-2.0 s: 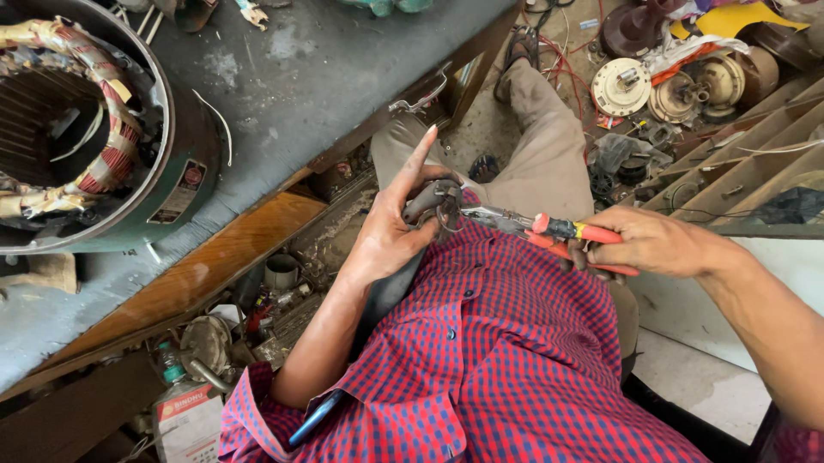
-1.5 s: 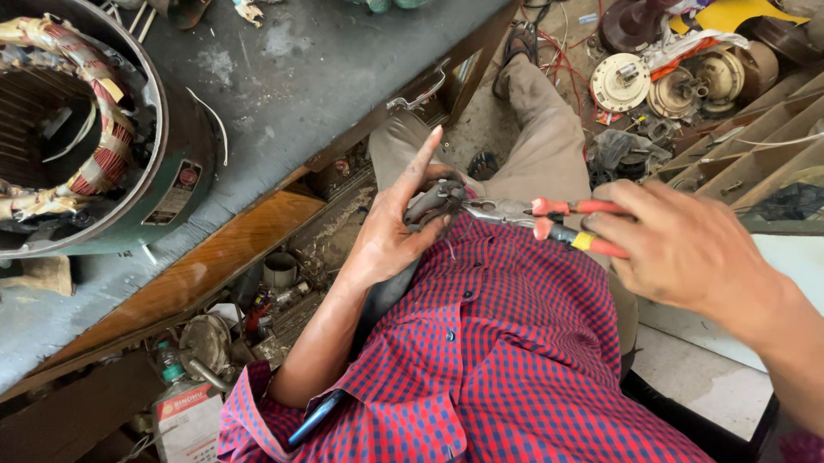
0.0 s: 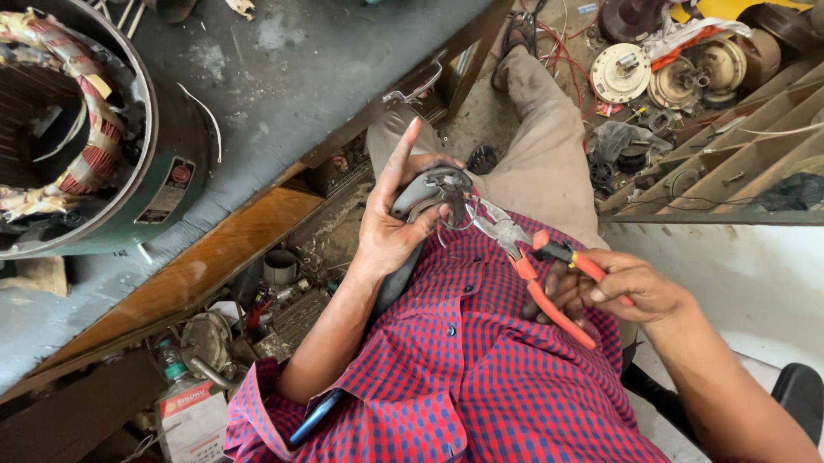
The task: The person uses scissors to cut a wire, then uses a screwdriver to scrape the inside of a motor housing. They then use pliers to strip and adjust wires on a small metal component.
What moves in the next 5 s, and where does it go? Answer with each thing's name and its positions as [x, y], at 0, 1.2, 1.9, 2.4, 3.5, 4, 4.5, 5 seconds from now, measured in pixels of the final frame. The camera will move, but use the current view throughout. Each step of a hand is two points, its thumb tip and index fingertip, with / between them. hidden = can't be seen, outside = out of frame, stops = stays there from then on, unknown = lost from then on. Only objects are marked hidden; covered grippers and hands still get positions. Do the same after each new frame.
red-handled pliers: [530, 257] [524, 256] [545, 251] [568, 264] [578, 238] [561, 237] [563, 233] [559, 231]
small round metal switch plate with wires: [434, 194] [435, 192] [442, 201] [456, 213] [450, 208] stops
left hand: [447, 215]/[413, 121] [447, 213]/[407, 123] [461, 222]/[437, 133] [472, 237]/[460, 150] [462, 225]/[449, 148] [461, 224]/[454, 143] stops
right hand: [604, 297]/[554, 280] [586, 310]/[539, 289] [595, 299]/[570, 259] [632, 308]/[596, 288] [623, 280]/[613, 257] [608, 273]/[602, 242] [609, 272]/[608, 244] [602, 266]/[598, 232]

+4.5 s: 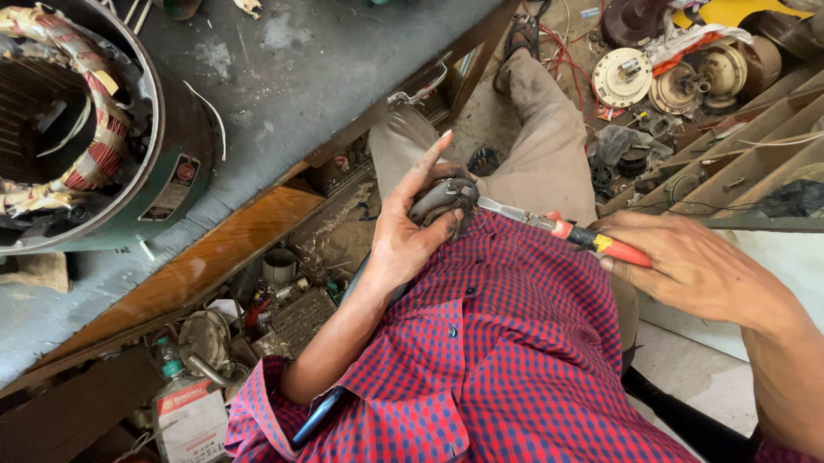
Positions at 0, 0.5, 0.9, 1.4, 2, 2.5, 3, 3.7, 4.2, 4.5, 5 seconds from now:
red-handled pliers: [560, 228] [556, 225] [558, 224] [558, 224] [559, 222] [544, 230] [538, 233] [554, 205] [561, 116] [558, 47] outside
small round metal switch plate with wires: [445, 201] [445, 198] [444, 200] [445, 198] [444, 200] [442, 199] [438, 199] [440, 194] [407, 183] [393, 184] [382, 174]
left hand: [455, 217]/[447, 134] [451, 216]/[446, 133] [451, 217]/[445, 133] [454, 218]/[448, 132] [453, 218]/[441, 132] [447, 216]/[441, 139] [444, 210]/[446, 152] [448, 208]/[448, 149] [425, 190]/[407, 130] [402, 183]/[388, 129] [393, 178]/[372, 126]
right hand: [607, 267]/[605, 238] [599, 261]/[595, 227] [599, 259]/[598, 228] [596, 261]/[611, 242] [607, 245]/[592, 224] [573, 257]/[555, 238] [569, 269]/[541, 243] [571, 254]/[557, 247] [563, 183]/[552, 167] [560, 109]/[566, 91] outside

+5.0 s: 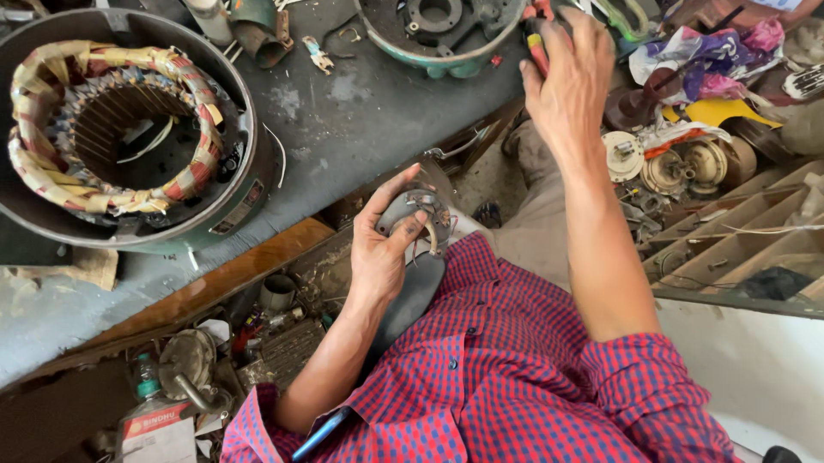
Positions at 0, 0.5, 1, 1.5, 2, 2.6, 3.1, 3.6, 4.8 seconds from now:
red-handled pliers: [541, 28] [556, 43] stops
small round metal switch plate with wires: [417, 215] [420, 220] [426, 222] [441, 219] [448, 220] [432, 210] [418, 204] [415, 198] [412, 194]
green-handled scissors: [615, 13] [615, 13] [615, 13] [615, 13] [615, 13] [615, 13] [599, 18] [511, 252] [465, 254]
left hand: [427, 219]/[413, 172] [436, 220]/[421, 171] [438, 222]/[414, 159] [452, 224]/[427, 164] [459, 235]/[423, 165] [396, 190]/[425, 160] [371, 185]/[413, 155] [368, 178]/[401, 144] [375, 186]/[387, 141]
right hand: [525, 71]/[539, 35] [458, 222]/[457, 202] [460, 203]/[459, 187] [483, 224]/[480, 192] [482, 225]/[486, 184] [583, 35]/outside [609, 61]/outside [593, 301]/[526, 253] [499, 293]/[466, 253]

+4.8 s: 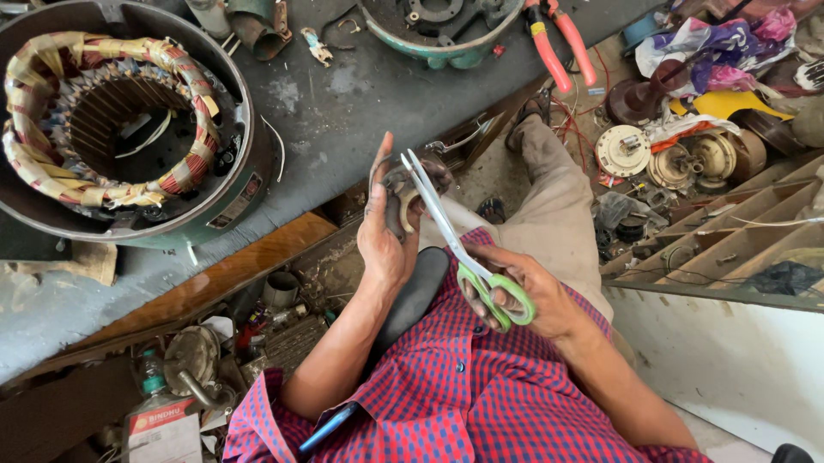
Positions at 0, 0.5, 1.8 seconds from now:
small round metal switch plate with wires: [412, 193] [413, 198] [400, 207]
green-handled scissors: [463, 255] [461, 253] [403, 86]
left hand: [374, 185]/[387, 140] [372, 188]/[382, 141] [356, 189]/[384, 154]
right hand: [498, 293]/[466, 252] [467, 305]/[470, 243] [417, 191]/[414, 167]

